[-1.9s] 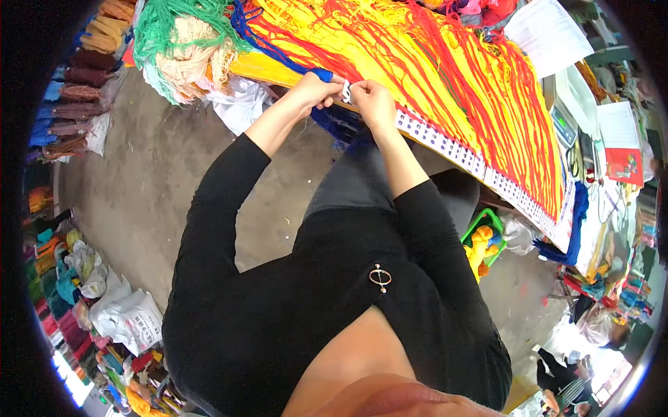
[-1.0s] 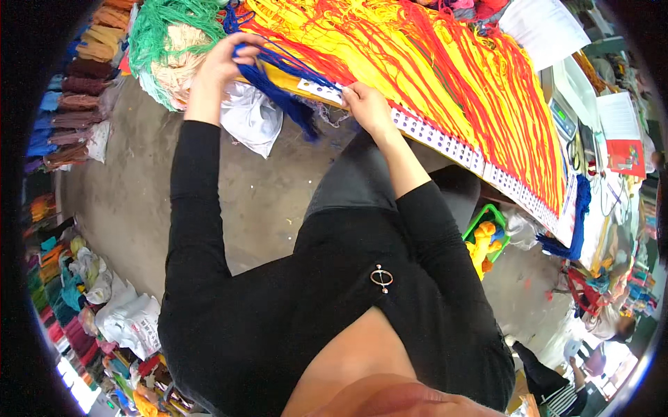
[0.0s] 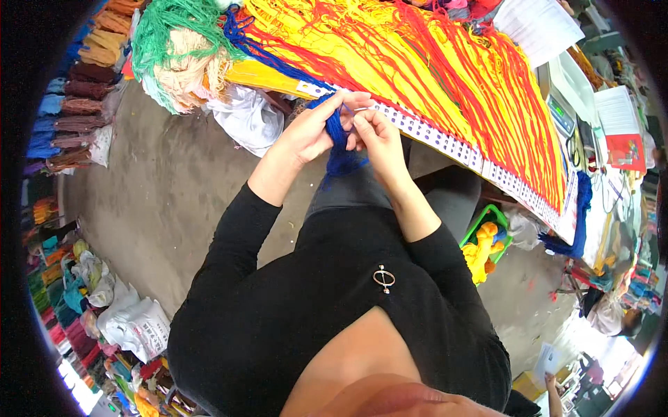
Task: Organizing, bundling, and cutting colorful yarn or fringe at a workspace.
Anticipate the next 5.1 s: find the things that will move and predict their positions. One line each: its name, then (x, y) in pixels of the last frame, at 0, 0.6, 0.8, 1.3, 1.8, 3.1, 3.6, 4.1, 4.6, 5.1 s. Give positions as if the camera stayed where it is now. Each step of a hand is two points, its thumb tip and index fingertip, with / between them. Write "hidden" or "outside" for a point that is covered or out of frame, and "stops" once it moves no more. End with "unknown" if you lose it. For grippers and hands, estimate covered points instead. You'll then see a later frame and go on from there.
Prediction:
blue yarn bundle: (336, 130) (342, 128) (339, 126) (274, 141) (270, 118) (322, 85) (234, 90) (334, 122) (328, 121) (325, 119)
left hand: (339, 91)/(365, 97) (344, 93)/(371, 99) (341, 87)/(368, 93) (243, 101)/(240, 116) (268, 87)/(289, 81) (336, 94)/(336, 99) (230, 36)/(238, 41) (332, 87)/(361, 92) (324, 82)/(351, 85) (321, 79)/(349, 86)
right hand: (356, 117)/(350, 123) (365, 116)/(360, 122) (372, 115)/(365, 121) (500, 150)/(493, 144) (417, 112)/(418, 103) (352, 94)/(349, 98) (355, 96)/(353, 101) (353, 113)/(348, 119) (372, 113)/(364, 122) (376, 112)/(366, 123)

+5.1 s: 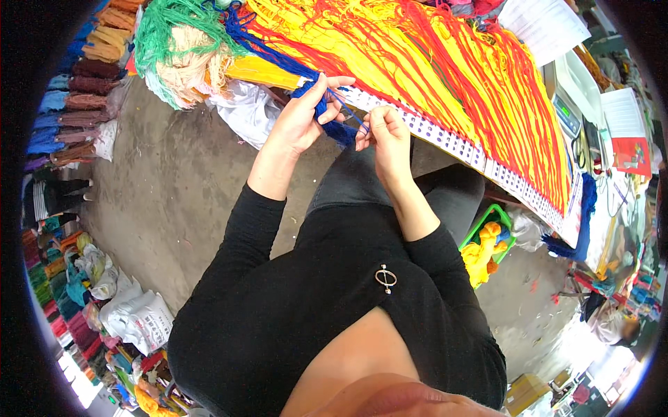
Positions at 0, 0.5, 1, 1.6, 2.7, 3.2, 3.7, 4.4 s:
blue yarn bundle: (325, 115) (325, 124) (323, 119) (259, 137) (331, 88) (307, 110) (302, 100) (337, 123)
left hand: (321, 75)/(350, 82) (317, 74)/(344, 82) (317, 74)/(345, 83) (199, 119)/(203, 113) (354, 95)/(357, 94) (317, 70)/(320, 77) (306, 57)/(308, 61) (342, 90)/(366, 99)
right hand: (376, 109)/(366, 119) (364, 115)/(358, 124) (368, 114)/(360, 123) (571, 204)/(567, 203) (368, 93)/(367, 97) (359, 95)/(364, 100) (364, 94)/(363, 101) (345, 116)/(342, 117)

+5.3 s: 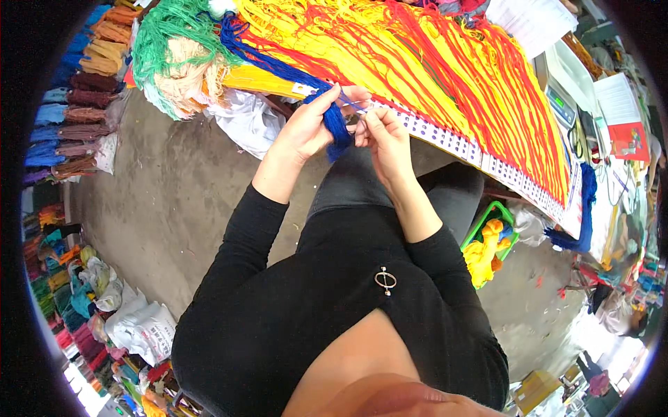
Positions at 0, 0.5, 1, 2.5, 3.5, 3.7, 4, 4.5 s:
blue yarn bundle: (335, 123) (273, 131) (306, 122) (266, 92) (347, 141) (346, 141) (355, 144) (349, 139)
left hand: (334, 83)/(362, 91) (227, 102)/(229, 106) (313, 87)/(332, 88) (246, 44)/(256, 43) (350, 105)/(376, 111) (349, 104)/(378, 112) (358, 111)/(384, 119) (345, 100)/(374, 105)
right hand: (370, 112)/(362, 117) (549, 175)/(543, 171) (404, 109)/(406, 102) (367, 102)/(367, 106) (367, 130)/(362, 135) (371, 130)/(364, 134) (364, 136)/(362, 137) (385, 133)/(378, 140)

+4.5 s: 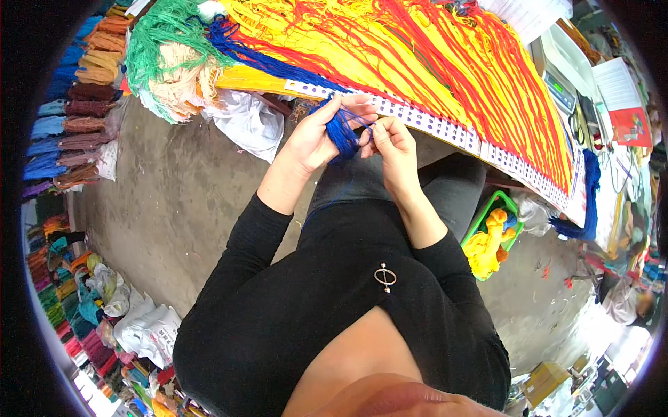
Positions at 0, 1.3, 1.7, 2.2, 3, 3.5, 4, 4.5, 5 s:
blue yarn bundle: (341, 132) (311, 137) (246, 147) (328, 126) (298, 107) (276, 98) (316, 125) (344, 130) (346, 130)
left hand: (334, 93)/(365, 96) (298, 99)/(303, 129) (184, 123)/(198, 109) (344, 84)/(356, 95) (291, 55)/(305, 52) (245, 46)/(256, 47) (324, 97)/(342, 102) (348, 96)/(374, 102) (347, 94)/(375, 101)
right hand: (377, 124)/(371, 131) (449, 136)/(445, 133) (593, 206)/(588, 199) (373, 95)/(371, 99) (369, 96)/(371, 101) (369, 94)/(369, 105) (341, 122)/(340, 120) (363, 122)/(358, 128) (368, 122)/(364, 127)

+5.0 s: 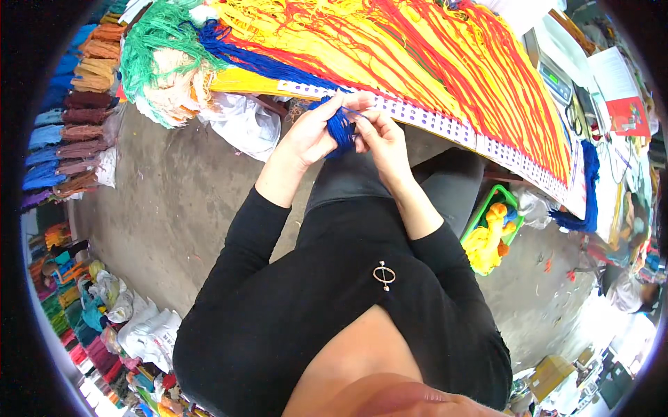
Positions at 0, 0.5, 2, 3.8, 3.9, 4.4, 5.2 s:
blue yarn bundle: (339, 128) (331, 125) (281, 92) (253, 90) (257, 96) (349, 124) (338, 118)
left hand: (339, 92)/(367, 97) (323, 84)/(351, 90) (269, 58)/(293, 60) (227, 34)/(234, 35) (238, 40)/(249, 45) (347, 89)/(376, 96) (331, 80)/(363, 86)
right hand: (361, 119)/(357, 124) (357, 129)/(358, 133) (388, 105)/(389, 104) (371, 95)/(371, 101) (380, 95)/(378, 100) (367, 114)/(363, 121) (393, 118)/(387, 128)

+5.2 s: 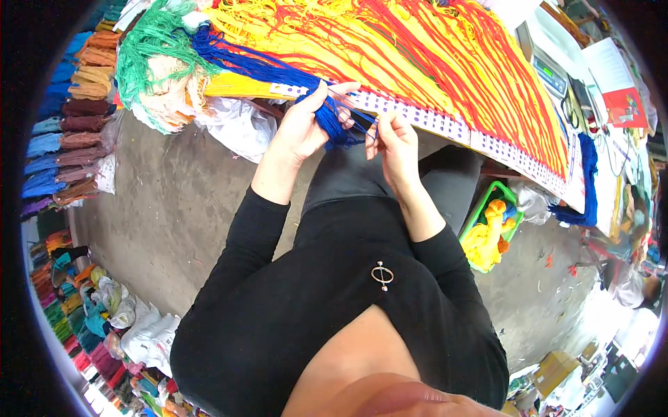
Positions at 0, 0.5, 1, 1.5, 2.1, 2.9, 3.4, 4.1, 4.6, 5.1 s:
blue yarn bundle: (329, 119) (326, 119) (289, 139) (241, 124) (337, 90) (340, 92) (240, 107) (345, 129) (336, 121) (329, 119)
left hand: (320, 81)/(353, 85) (321, 80)/(353, 88) (260, 94)/(260, 109) (228, 91)/(247, 79) (362, 95)/(369, 100) (367, 102)/(370, 111) (212, 46)/(223, 54) (344, 88)/(376, 99) (332, 83)/(362, 87) (332, 79)/(363, 90)
right hand: (383, 116)/(377, 127) (386, 115)/(376, 125) (513, 141)/(509, 133) (514, 127)/(512, 122) (376, 93)/(376, 96) (373, 95)/(371, 100) (366, 97)/(366, 106) (370, 118)/(366, 126) (382, 117)/(375, 126) (372, 125)/(368, 133)

